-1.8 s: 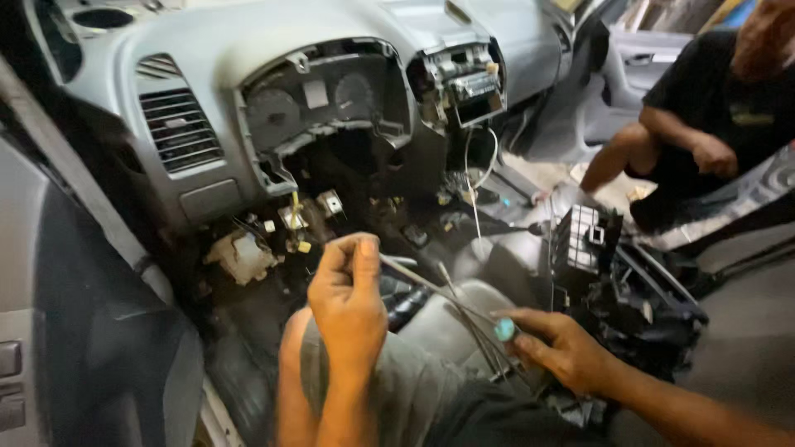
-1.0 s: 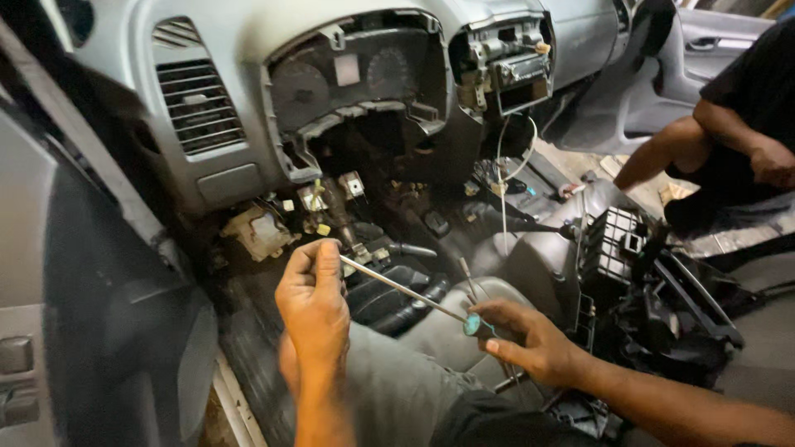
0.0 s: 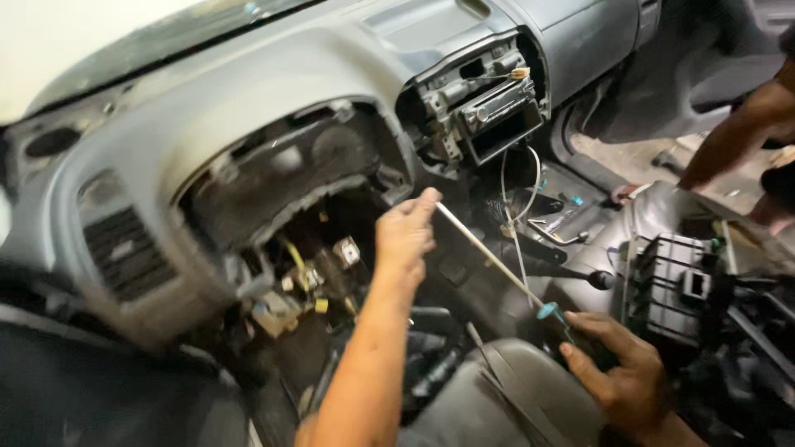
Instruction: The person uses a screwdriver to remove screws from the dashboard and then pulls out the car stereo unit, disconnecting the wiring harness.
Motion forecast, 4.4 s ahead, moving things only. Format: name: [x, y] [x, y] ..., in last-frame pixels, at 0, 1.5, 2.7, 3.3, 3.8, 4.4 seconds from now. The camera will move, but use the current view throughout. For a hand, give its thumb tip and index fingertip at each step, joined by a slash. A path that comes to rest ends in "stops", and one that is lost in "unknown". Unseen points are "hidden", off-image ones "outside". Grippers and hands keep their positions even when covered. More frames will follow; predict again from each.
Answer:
long screwdriver with teal and black handle: [539, 304] [527, 158] [482, 137] [482, 144] [482, 132] [493, 141]
left hand: [433, 193]/[437, 202] [454, 168]/[433, 161] [433, 148]/[426, 154] [427, 155]/[423, 160] [427, 154]/[424, 156] [438, 151]/[429, 158]
right hand: [567, 348]/[572, 318] [587, 177]/[553, 159] [549, 151]/[519, 109] [545, 162]/[547, 111] [557, 146]/[555, 74] [559, 155]/[547, 97]

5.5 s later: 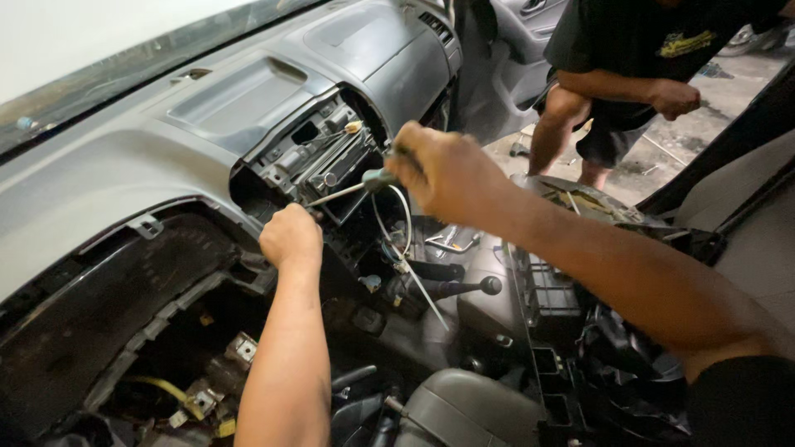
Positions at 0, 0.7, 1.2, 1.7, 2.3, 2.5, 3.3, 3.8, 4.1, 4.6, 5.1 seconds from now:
long screwdriver with teal and black handle: [365, 184] [361, 189] [337, 198] [349, 195] [353, 200] [352, 198] [415, 349] [416, 385] [421, 385] [427, 377] [438, 350]
left hand: [306, 220]/[302, 224] [303, 219]/[300, 222] [311, 216]/[294, 222] [308, 217]/[295, 224] [304, 216]/[293, 224] [307, 215]/[294, 223] [309, 343]/[310, 338] [326, 353]/[331, 341] [314, 346]/[321, 347] [321, 339]/[328, 350] [314, 303]/[326, 309]
right hand: [397, 169]/[401, 150] [381, 171]/[393, 142] [355, 170]/[377, 153] [368, 177]/[382, 151] [377, 185]/[381, 162] [376, 188]/[382, 163] [445, 363]/[439, 342] [462, 405]/[452, 388] [459, 398]/[451, 382] [467, 396]/[458, 378] [480, 367]/[472, 349]

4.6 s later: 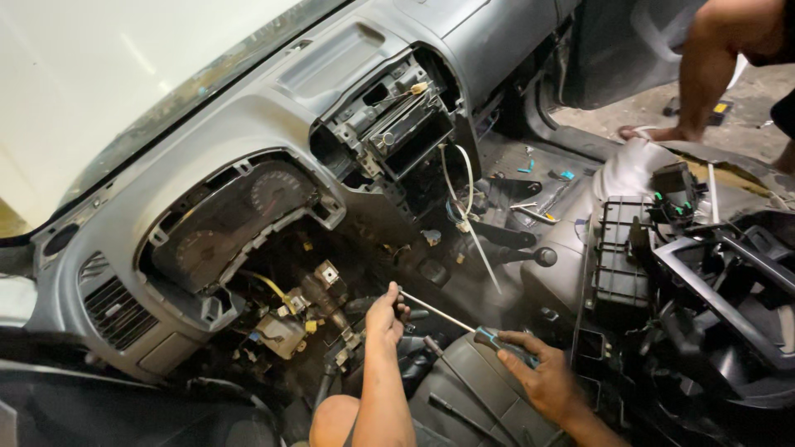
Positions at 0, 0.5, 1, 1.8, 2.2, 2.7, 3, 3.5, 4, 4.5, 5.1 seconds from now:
long screwdriver with teal and black handle: [476, 332] [485, 309] [449, 224] [438, 183] [424, 158] [432, 158] [431, 159] [433, 158] [442, 202] [433, 296] [451, 274]
left hand: [391, 280]/[397, 290] [383, 248]/[394, 254] [388, 176]/[394, 180] [406, 180]/[417, 189] [427, 150]/[433, 175] [426, 138]/[446, 160] [425, 144]/[448, 154] [433, 179]/[449, 189] [387, 278]/[393, 283] [319, 258]/[336, 268] [300, 220]/[316, 224]
right hand: [502, 355]/[500, 338] [517, 332]/[514, 314] [461, 254]/[464, 230] [473, 208]/[446, 197] [448, 172]/[448, 148] [477, 163]/[467, 131] [457, 155]/[464, 144] [449, 153]/[473, 140] [456, 220]/[473, 203] [474, 315]/[471, 289] [495, 301]/[496, 270]

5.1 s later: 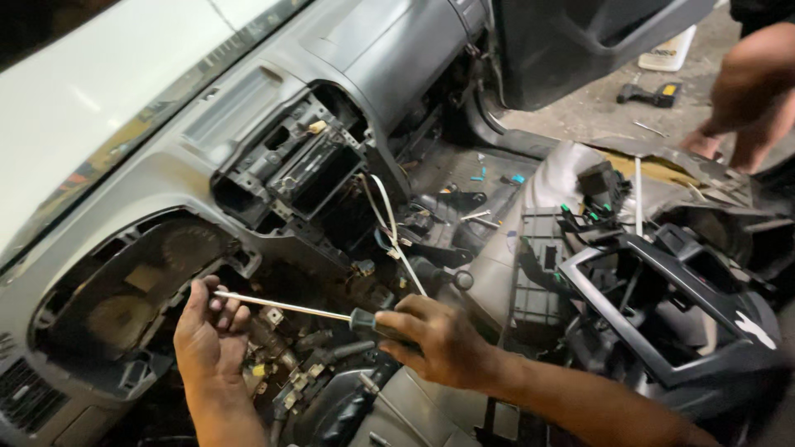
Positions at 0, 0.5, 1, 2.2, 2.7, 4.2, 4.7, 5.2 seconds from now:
long screwdriver with teal and black handle: [350, 318] [399, 231] [428, 181] [415, 178] [365, 138] [381, 129] [378, 125] [375, 124]
left hand: [191, 281]/[213, 281] [268, 273]/[291, 259] [240, 410]/[244, 384] [230, 403]/[233, 395] [223, 407]/[231, 396] unknown
right hand: [385, 345]/[382, 313] [432, 268]/[436, 247] [437, 203]/[447, 183] [425, 199]/[432, 180] [382, 131]/[371, 103] [391, 98]/[405, 86] [388, 104]/[392, 79] [385, 103]/[387, 68]

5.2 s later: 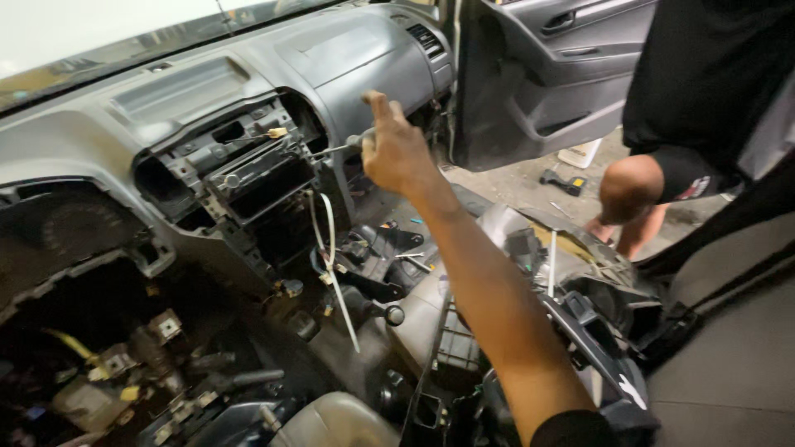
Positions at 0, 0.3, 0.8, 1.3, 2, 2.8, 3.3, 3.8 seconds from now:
long screwdriver with teal and black handle: [347, 144] [348, 144] [342, 147] [349, 164] [315, 300] outside [349, 329] [373, 161]
right hand: [362, 126]/[371, 95] [363, 131]/[375, 97] [353, 136]/[370, 105] [356, 152]/[375, 147] outside outside/[356, 444] [430, 364]/[429, 338] [399, 190]/[397, 166]

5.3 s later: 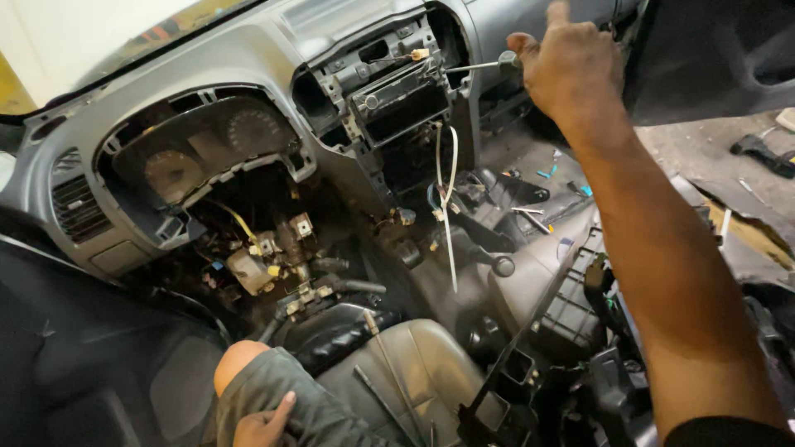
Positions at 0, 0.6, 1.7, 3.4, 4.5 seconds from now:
long screwdriver with teal and black handle: [499, 63] [499, 55] [490, 56] hidden [527, 96]
left hand: [290, 414]/[314, 386] [301, 386]/[300, 410] [297, 387]/[297, 411] [281, 404]/[288, 436] [279, 409]/[286, 444]
right hand: [517, 44]/[553, 21] [529, 27]/outside [518, 20]/[534, 8] unknown

